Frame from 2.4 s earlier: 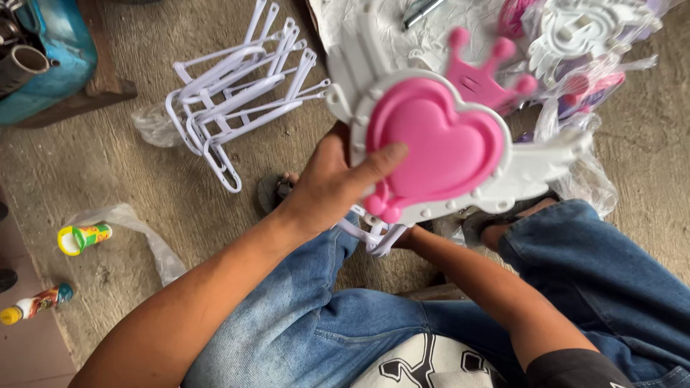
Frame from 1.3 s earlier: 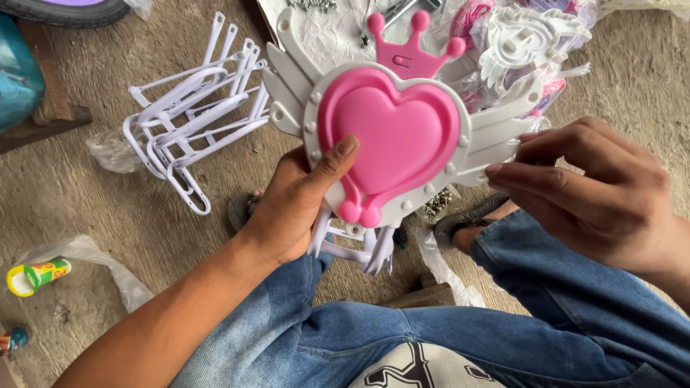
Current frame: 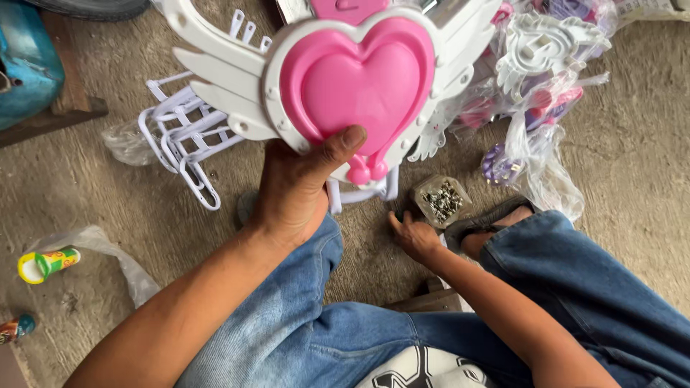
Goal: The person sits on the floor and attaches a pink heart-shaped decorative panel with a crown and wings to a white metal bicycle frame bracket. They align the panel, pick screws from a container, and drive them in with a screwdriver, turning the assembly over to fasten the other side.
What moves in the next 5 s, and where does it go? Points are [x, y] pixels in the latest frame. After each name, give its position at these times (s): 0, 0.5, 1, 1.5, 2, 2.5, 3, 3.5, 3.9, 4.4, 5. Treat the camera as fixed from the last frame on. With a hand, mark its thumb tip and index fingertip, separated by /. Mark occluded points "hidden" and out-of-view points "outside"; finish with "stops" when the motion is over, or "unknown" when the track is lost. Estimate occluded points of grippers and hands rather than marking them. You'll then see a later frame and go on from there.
pink winged heart panel with white metal rack: [359, 86] [317, 73] [322, 80] [322, 79] [324, 79] [325, 81] [333, 88] [330, 160] [332, 169] [327, 176] [338, 191]
long screwdriver with green and black handle: [402, 209] [505, 235] [599, 241] [606, 236] [605, 238] [603, 237] [605, 238] [502, 293] [481, 291] [477, 294] [492, 301]
left hand: [350, 139]/[342, 94] [322, 125]/[295, 80] [329, 131]/[302, 82] [330, 131]/[305, 89] [331, 132]/[308, 90] [333, 132]/[309, 91] [339, 136]/[312, 92] [335, 201]/[326, 170] [331, 209]/[329, 182] [330, 211]/[324, 190] [333, 228]/[333, 202]
right hand: [389, 229]/[381, 200] [523, 259]/[495, 213] [611, 290]/[614, 221] [611, 284]/[621, 216] [611, 286]/[623, 221] [607, 281]/[623, 222] [608, 281]/[630, 228] [518, 335]/[522, 294] [494, 322]/[495, 296] [493, 338]/[487, 306] [501, 340]/[526, 308]

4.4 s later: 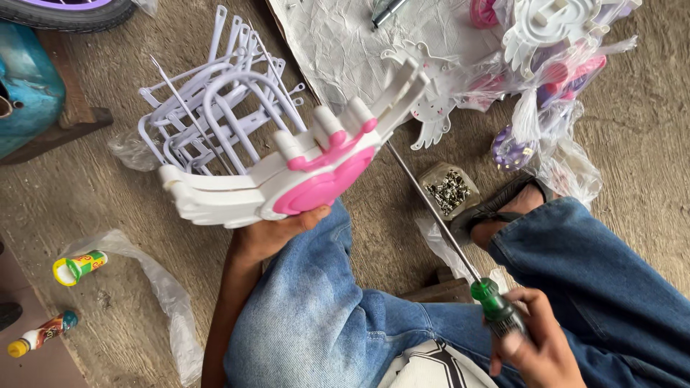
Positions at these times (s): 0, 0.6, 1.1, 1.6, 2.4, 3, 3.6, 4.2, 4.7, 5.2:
pink winged heart panel with white metal rack: [318, 175] [332, 189] [325, 197] [332, 200] [337, 203] [344, 210] [338, 215] [330, 212] [337, 201] [292, 194]
long screwdriver with green and black handle: [482, 287] [500, 292] [518, 309] [518, 308] [533, 311] [542, 323] [525, 334] [521, 334] [528, 322] [519, 238]
left hand: [323, 210]/[317, 189] [329, 227]/[328, 200] [325, 239]/[325, 215] [333, 241]/[326, 201] [336, 247]/[321, 196] [336, 242]/[327, 211] [335, 244]/[321, 194] [333, 254]/[338, 236] [337, 237]/[337, 210] [276, 248]/[307, 224]
right hand: [499, 332]/[493, 298] [510, 331]/[537, 299] [540, 344]/[556, 319] [551, 342]/[545, 313] [557, 352]/[568, 322] [564, 352]/[577, 332] [554, 362]/[547, 337] [541, 369]/[537, 340] [547, 360]/[538, 322] [483, 281]/[494, 247]

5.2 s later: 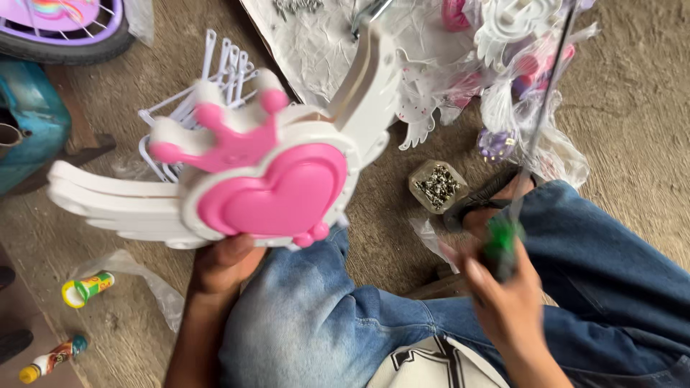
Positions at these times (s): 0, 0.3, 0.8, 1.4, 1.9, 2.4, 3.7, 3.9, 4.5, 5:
pink winged heart panel with white metal rack: [275, 192] [287, 199] [296, 203] [340, 234] [313, 207] [309, 198] [307, 202] [308, 201] [325, 214] [324, 209]
long screwdriver with green and black handle: [505, 224] [465, 129] [375, 187] [389, 215] [469, 297] [482, 314] [491, 318] [490, 317] [492, 326] [489, 333]
left hand: [262, 244]/[292, 220] [249, 250]/[289, 214] [257, 289]/[253, 259] [370, 259]/[373, 205] [332, 218]/[328, 179] [327, 204]/[321, 163] [328, 208]/[322, 164] [328, 211]/[322, 165] [344, 213]/[339, 167] [344, 212]/[337, 165]
right hand: [473, 268]/[483, 236] [386, 207]/[418, 142] [329, 235]/[365, 180] [373, 251]/[375, 202] [473, 326]/[473, 284] [488, 342]/[486, 303] [494, 340]/[494, 302] [491, 341]/[496, 304] [506, 349]/[499, 324] [517, 335]/[485, 334]

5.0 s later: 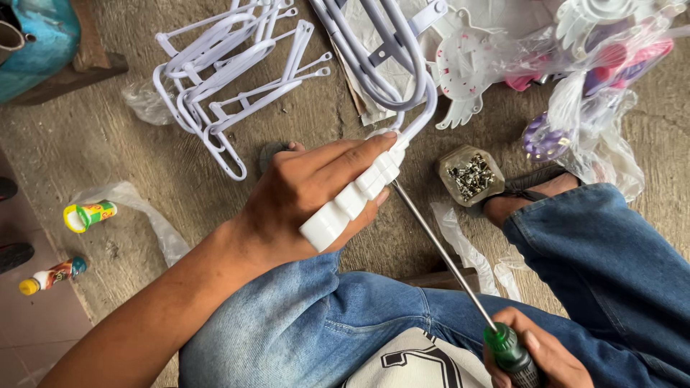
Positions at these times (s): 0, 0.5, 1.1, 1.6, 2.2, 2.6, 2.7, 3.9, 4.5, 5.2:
pink winged heart panel with white metal rack: [364, 185] [362, 172] [364, 183] [359, 184] [364, 191] [360, 182] [354, 180] [352, 175] [338, 176] [351, 194]
long screwdriver with green and black handle: [497, 334] [491, 325] [499, 328] [508, 322] [512, 325] [523, 347] [524, 338] [548, 323] [579, 378] outside
left hand: [385, 192]/[389, 137] [382, 182]/[384, 128] [377, 194]/[383, 139] [379, 186]/[386, 135] [387, 192]/[391, 140] [379, 188]/[385, 135] [375, 186]/[380, 132] [372, 182]/[376, 138] [350, 155]/[353, 110] [376, 177]/[382, 143]
right hand: [528, 342]/[490, 333] [528, 334]/[502, 323] [533, 336]/[506, 323] [522, 349]/[525, 317] [533, 346]/[527, 319] [558, 349]/[532, 329] [555, 344]/[540, 314] [618, 360]/[594, 327] [583, 381]/[579, 353] outside

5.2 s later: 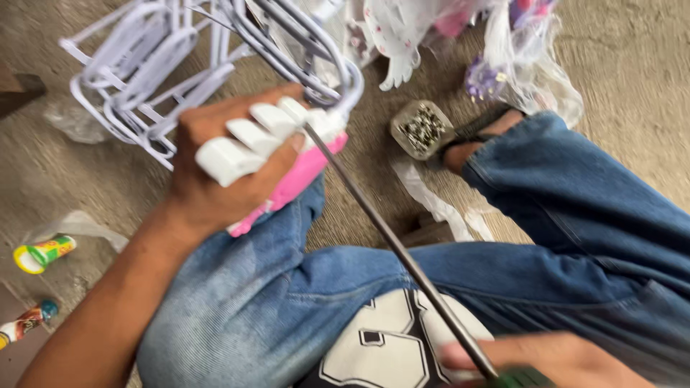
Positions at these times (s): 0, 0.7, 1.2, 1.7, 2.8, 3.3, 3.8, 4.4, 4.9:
pink winged heart panel with white metal rack: [278, 156] [278, 147] [288, 147] [286, 153] [257, 134] [261, 138] [260, 137] [262, 140] [277, 140]
long screwdriver with green and black handle: [498, 377] [547, 340] [524, 313] [538, 327] [523, 234] [507, 239] [508, 239] [495, 239] [497, 240]
left hand: [300, 134]/[297, 96] [310, 123]/[306, 80] [314, 128]/[314, 86] [309, 134]/[305, 89] [280, 112]/[266, 63] [286, 119]/[273, 67] [291, 119]/[280, 70] [287, 119]/[274, 71] [299, 139]/[288, 88]
right hand: [542, 354]/[534, 325] [535, 323]/[523, 293] [515, 304]/[501, 276] [552, 316]/[527, 286] [544, 282]/[527, 237] [539, 290]/[534, 238] [536, 282]/[536, 235] [505, 280]/[495, 262] [516, 265]/[549, 227]

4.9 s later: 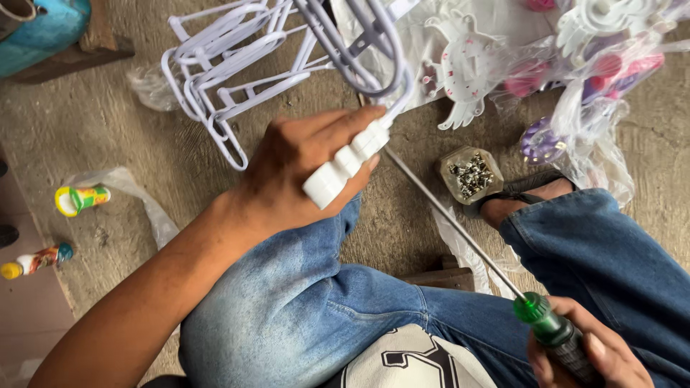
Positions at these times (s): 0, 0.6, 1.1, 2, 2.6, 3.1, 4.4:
pink winged heart panel with white metal rack: [354, 156] [357, 155] [357, 149] [357, 118] [318, 91] [286, 99] [385, 93]
long screwdriver with green and black handle: [528, 305] [527, 315] [554, 306] [512, 240] [416, 132] hidden hidden
left hand: [375, 160]/[379, 112] [380, 165]/[386, 114] [384, 152]/[385, 104] [398, 95]/[384, 72] [349, 66]/[349, 22] [339, 88]/[331, 7] [417, 67]/[415, 14]
right hand: [544, 336]/[586, 307] [572, 336]/[555, 313] [571, 347]/[588, 315] [536, 269]/[513, 245] [396, 128]/[420, 95] [284, 100]/[284, 67] [404, 114]/[398, 98]

